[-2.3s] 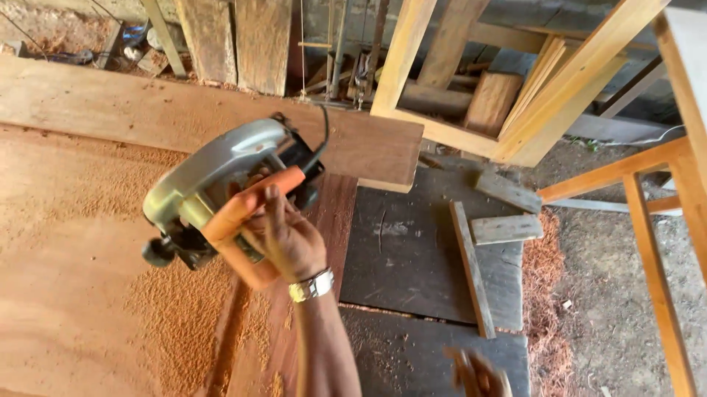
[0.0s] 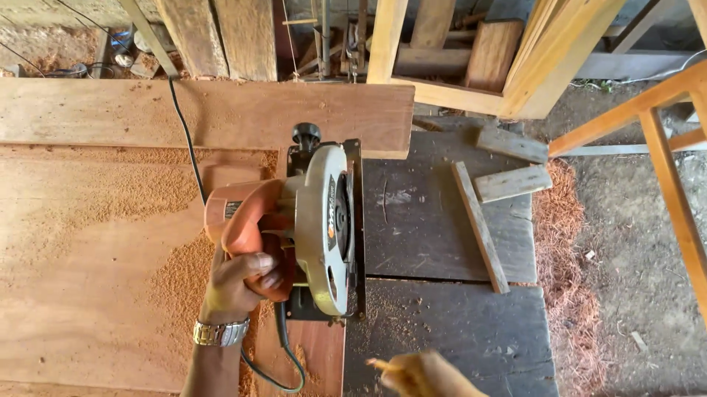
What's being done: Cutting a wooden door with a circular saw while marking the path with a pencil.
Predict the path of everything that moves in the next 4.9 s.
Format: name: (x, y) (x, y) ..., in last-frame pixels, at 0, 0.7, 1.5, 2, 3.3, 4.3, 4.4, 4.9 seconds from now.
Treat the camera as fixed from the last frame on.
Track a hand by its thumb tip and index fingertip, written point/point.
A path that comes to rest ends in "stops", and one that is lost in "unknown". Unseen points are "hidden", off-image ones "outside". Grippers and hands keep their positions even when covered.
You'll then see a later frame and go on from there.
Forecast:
orange and silver circular saw: (296, 224) (323, 211) (321, 184) (313, 182) (314, 168) stops
yellow pencil: hidden (391, 190) (372, 111) (377, 115) (372, 239) stops
left hand: (262, 260)/(276, 190) (306, 233)/(317, 197) (308, 191)/(308, 194) (298, 185)/(298, 193) (305, 173)/(301, 168) (307, 172)/(306, 163) (307, 173)/(305, 158) (308, 169)/(303, 151)

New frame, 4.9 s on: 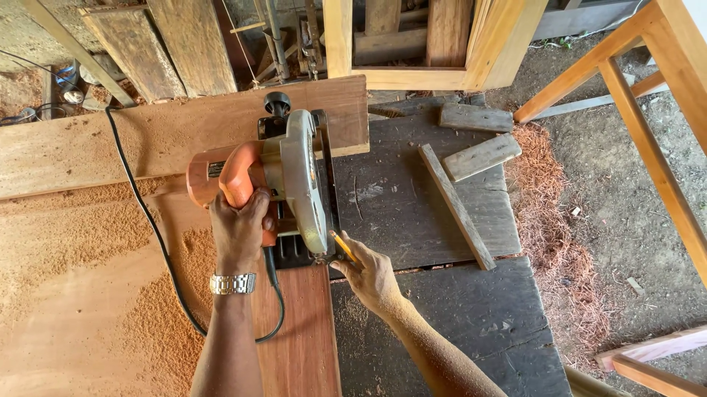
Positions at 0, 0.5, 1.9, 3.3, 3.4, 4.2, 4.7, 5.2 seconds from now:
orange and silver circular saw: (275, 181) (274, 175) (272, 166) (266, 155) (264, 152) (254, 125) (256, 106) (255, 93)
yellow pencil: (344, 246) (344, 243) (340, 234) (335, 221) (333, 219) (326, 191) (330, 177) (331, 165)
left hand: (266, 190)/(258, 171) (264, 186)/(262, 186) (260, 174)/(256, 173) (255, 160)/(251, 162) (254, 155)/(249, 157) (245, 130)/(240, 135) (247, 110)/(244, 116) (246, 94)/(244, 103)
right hand: (333, 264)/(341, 233) (334, 260)/(343, 231) (329, 256)/(340, 220) (325, 245)/(336, 213) (324, 243)/(333, 209) (318, 219)/(322, 177) (319, 196)/(318, 158) (318, 185)/(323, 149)

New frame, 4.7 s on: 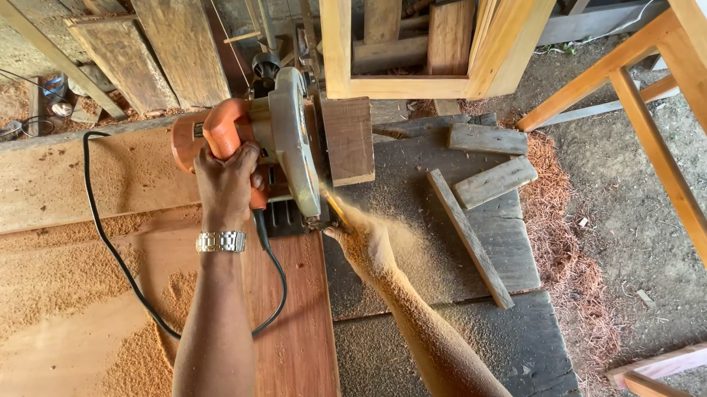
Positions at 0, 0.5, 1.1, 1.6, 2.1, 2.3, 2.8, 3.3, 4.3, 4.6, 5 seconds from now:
orange and silver circular saw: (262, 139) (262, 125) (254, 117) (297, 209) outside outside hidden outside outside outside outside
yellow pencil: (337, 208) (338, 196) (343, 186) (437, 302) (470, 297) (471, 297) outside outside hidden hidden outside
left hand: (253, 144)/(251, 150) (252, 127)/(251, 137) (245, 120)/(220, 96) (265, 233)/(248, 223) outside outside unknown
right hand: (326, 228)/(325, 189) (325, 216)/(330, 179) (330, 209)/(344, 191) (424, 310)/(424, 300) (458, 308)/(451, 306) (461, 315)/(459, 316) outside outside outside outside outside

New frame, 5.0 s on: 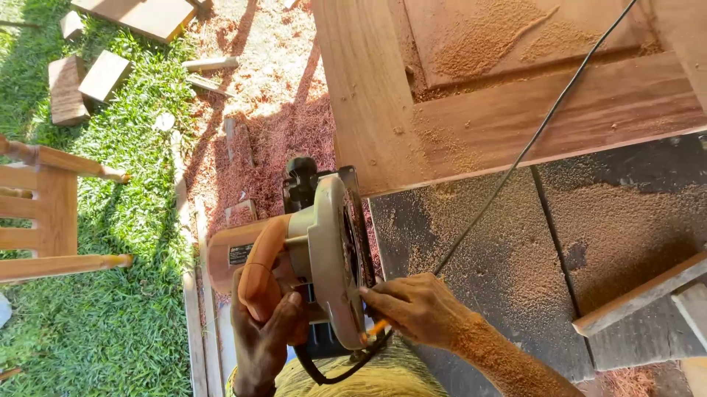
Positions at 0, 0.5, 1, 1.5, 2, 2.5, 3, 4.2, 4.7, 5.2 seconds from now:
orange and silver circular saw: (305, 260) (309, 264) (304, 251) (305, 248) (303, 239) (306, 237) stops
yellow pencil: (376, 329) (372, 289) (346, 164) (348, 159) (349, 151) (353, 148) stops
left hand: (296, 294)/(276, 260) (303, 294)/(285, 262) (303, 287)/(282, 258) (301, 282)/(288, 252) (299, 270)/(298, 258) (303, 266)/(297, 238) (302, 268)/(298, 245) (305, 268)/(299, 255) stops
right hand: (378, 316)/(362, 287) (373, 271)/(360, 257) (353, 176)/(358, 181) (350, 177)/(351, 169) (348, 169)/(350, 166) stops

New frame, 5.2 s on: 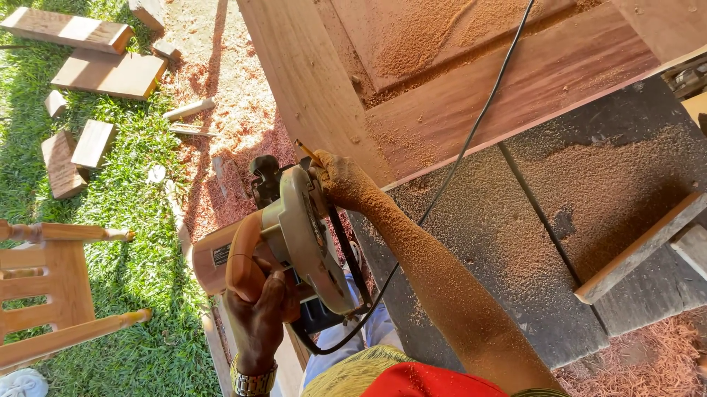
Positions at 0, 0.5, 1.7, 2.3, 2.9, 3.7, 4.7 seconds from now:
orange and silver circular saw: (277, 244) (277, 243) (273, 240) (271, 238) (270, 237) (267, 234) (188, 214)
yellow pencil: (308, 152) (308, 152) (304, 146) (303, 144) (303, 141) (315, 137) (517, 249)
left hand: (279, 274)/(272, 264) (279, 274)/(271, 263) (275, 269)/(269, 261) (274, 267)/(269, 259) (273, 263)/(266, 252) (264, 259)/(252, 230) (212, 324)/(168, 231)
right hand: (310, 171)/(315, 171) (311, 168)/(314, 168) (306, 163)/(309, 163) (305, 160)/(309, 158) (304, 157)/(309, 158) (313, 152)/(311, 155) (491, 234)/(484, 229)

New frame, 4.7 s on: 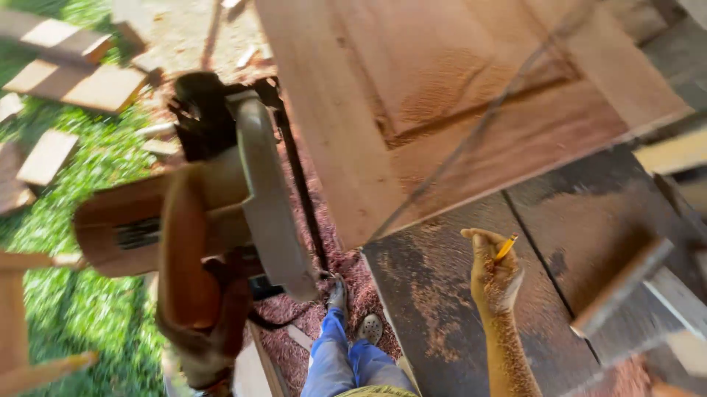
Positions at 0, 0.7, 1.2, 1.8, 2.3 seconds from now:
orange and silver circular saw: (215, 204) (612, 189) (687, 299) (631, 245) outside
yellow pencil: (505, 248) outside outside outside hidden
left hand: (238, 310)/(195, 221) (527, 189)/(569, 157) (634, 272)/(668, 262) (606, 233)/(612, 227) (697, 167)/(706, 156)
right hand: (481, 235)/(474, 232) outside (650, 384)/(643, 370) outside unknown

